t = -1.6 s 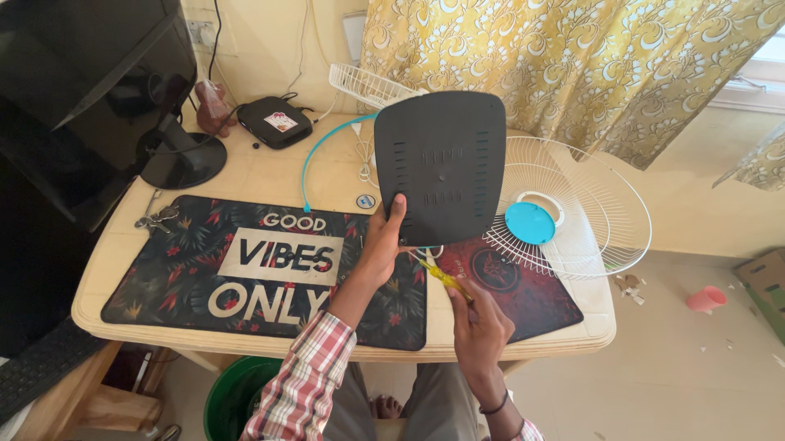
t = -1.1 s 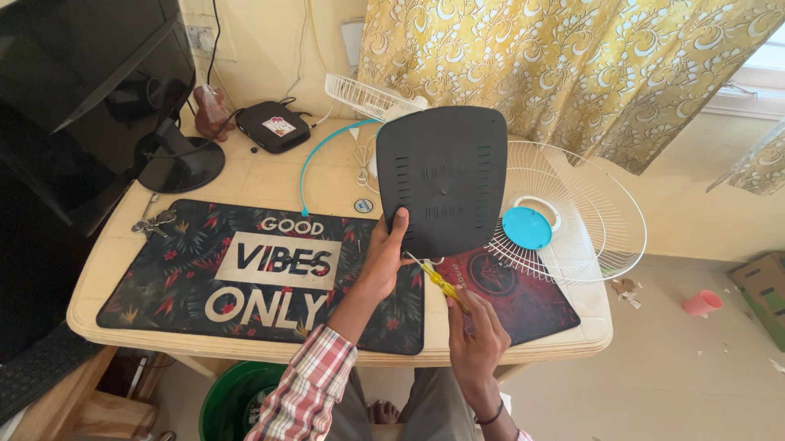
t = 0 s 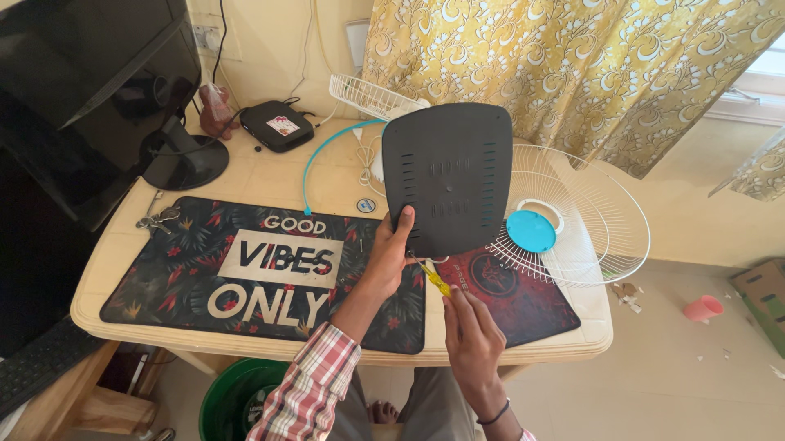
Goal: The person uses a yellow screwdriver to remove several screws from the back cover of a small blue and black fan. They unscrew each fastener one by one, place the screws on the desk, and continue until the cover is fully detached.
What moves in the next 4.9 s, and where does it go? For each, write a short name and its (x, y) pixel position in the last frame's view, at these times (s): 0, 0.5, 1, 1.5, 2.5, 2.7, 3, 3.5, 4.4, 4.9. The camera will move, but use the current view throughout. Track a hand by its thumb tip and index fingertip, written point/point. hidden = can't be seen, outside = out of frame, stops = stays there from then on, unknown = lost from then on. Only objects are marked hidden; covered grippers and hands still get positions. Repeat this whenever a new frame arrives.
left hand: (407, 209)/(418, 206) (404, 209)/(414, 206) (403, 208)/(411, 203) (404, 210)/(417, 204) (408, 212)/(419, 207) (410, 213)/(419, 207) (411, 212)/(420, 207) (409, 211)/(419, 206) (409, 213)/(419, 206) (419, 222)/(422, 211)
right hand: (448, 300)/(455, 288) (445, 309)/(440, 284) (447, 299)/(437, 281) (450, 300)/(451, 280) (443, 297)/(446, 278) (452, 307)/(441, 279) (451, 308)/(438, 283) (457, 299)/(457, 277) stops

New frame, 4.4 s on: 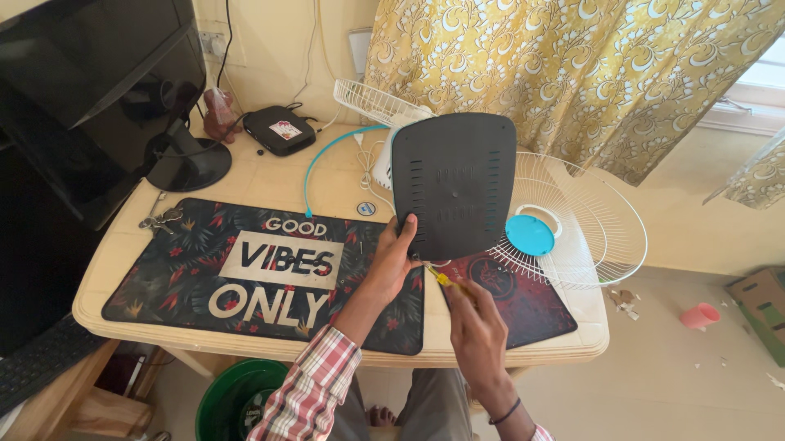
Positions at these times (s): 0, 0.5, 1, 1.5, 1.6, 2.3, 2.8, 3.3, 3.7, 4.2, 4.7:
right hand: (454, 301)/(451, 285) (448, 299)/(453, 281) (458, 294)/(465, 282) (459, 293)/(465, 279) (461, 293)/(467, 279) (459, 294)/(467, 281) (458, 304)/(452, 281) (446, 309)/(442, 290) (450, 298)/(450, 284) (456, 297)/(457, 276) (451, 304)/(444, 289)

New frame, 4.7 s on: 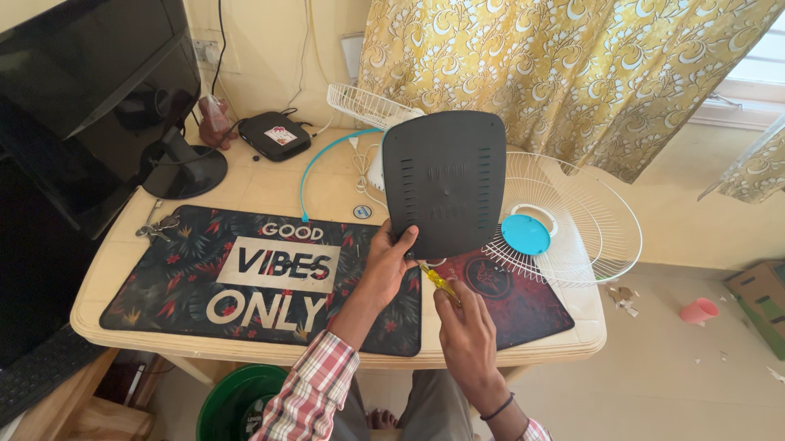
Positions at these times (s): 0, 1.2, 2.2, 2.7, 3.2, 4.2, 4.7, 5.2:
right hand: (448, 305)/(440, 289) (443, 297)/(446, 280) (437, 299)/(445, 288) (460, 296)/(456, 279) (459, 297)/(456, 285) (443, 303)/(436, 280) (442, 302)/(438, 285) (435, 305)/(431, 296)

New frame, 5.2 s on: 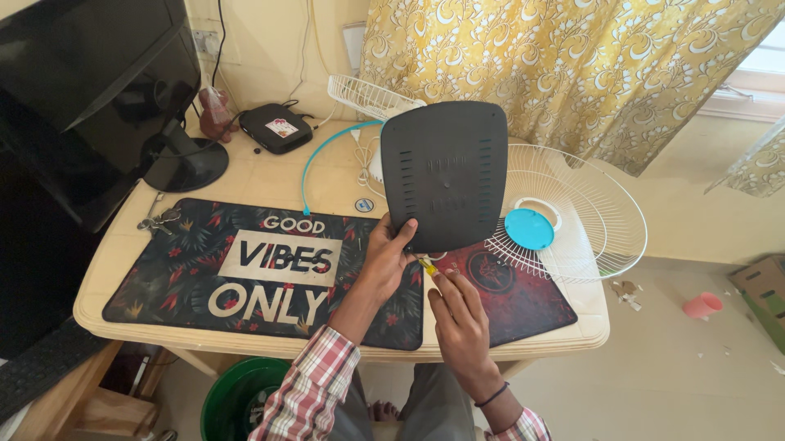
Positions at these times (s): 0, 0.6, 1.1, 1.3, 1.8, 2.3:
right hand: (437, 298)/(434, 289) (453, 291)/(456, 276) (452, 288)/(454, 277) (450, 289)/(454, 275) (444, 295)/(442, 276) (438, 300)/(434, 278)

